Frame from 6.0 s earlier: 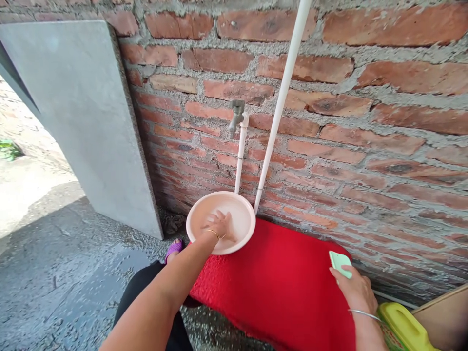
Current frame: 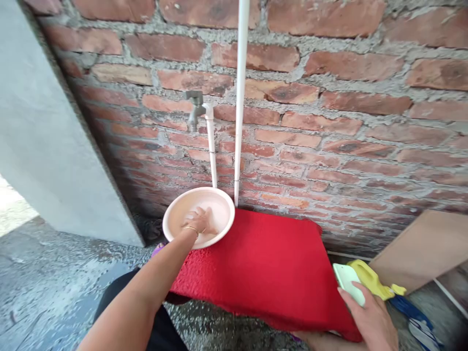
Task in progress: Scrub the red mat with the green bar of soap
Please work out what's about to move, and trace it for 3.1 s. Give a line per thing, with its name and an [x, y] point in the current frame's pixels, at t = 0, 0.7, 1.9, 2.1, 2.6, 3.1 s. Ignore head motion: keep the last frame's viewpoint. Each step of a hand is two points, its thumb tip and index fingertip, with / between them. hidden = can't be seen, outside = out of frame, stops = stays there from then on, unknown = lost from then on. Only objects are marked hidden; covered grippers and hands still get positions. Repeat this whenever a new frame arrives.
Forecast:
light green soap bar: hidden [240, 226] [298, 245] [310, 250] [246, 245] [331, 262]

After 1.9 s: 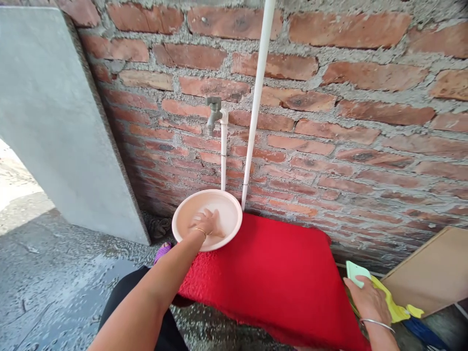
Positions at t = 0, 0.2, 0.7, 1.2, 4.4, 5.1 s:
light green soap bar: [307, 256] [320, 261] [253, 251] [342, 276] [226, 275] [321, 276]

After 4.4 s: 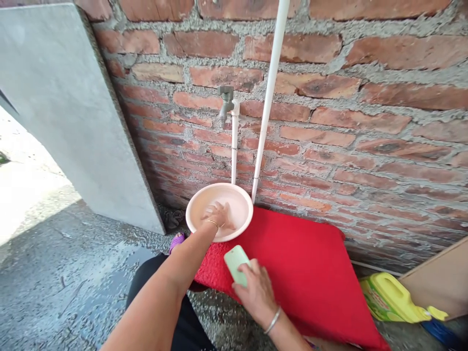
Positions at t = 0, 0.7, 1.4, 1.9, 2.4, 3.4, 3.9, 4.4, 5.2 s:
light green soap bar: [238, 265] [334, 271] [261, 213] [318, 223] [305, 229] [359, 262] [244, 250] [330, 260] [229, 266]
right hand: [239, 283]/[239, 273] [329, 277]/[332, 275] [260, 222]/[262, 216] [315, 229]/[317, 225] [301, 234]/[304, 234] [351, 261]/[356, 265] [248, 265]/[247, 257] [326, 267]/[327, 264] [231, 282]/[232, 273]

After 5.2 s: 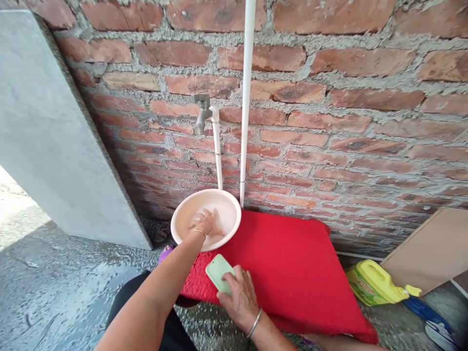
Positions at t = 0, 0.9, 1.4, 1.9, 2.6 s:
light green soap bar: [221, 274] [314, 279] [277, 294] [340, 299] [277, 264]
right hand: [224, 291]/[225, 281] [309, 291]/[312, 286] [279, 314]/[278, 304] [337, 310]/[339, 306] [276, 277]/[276, 270]

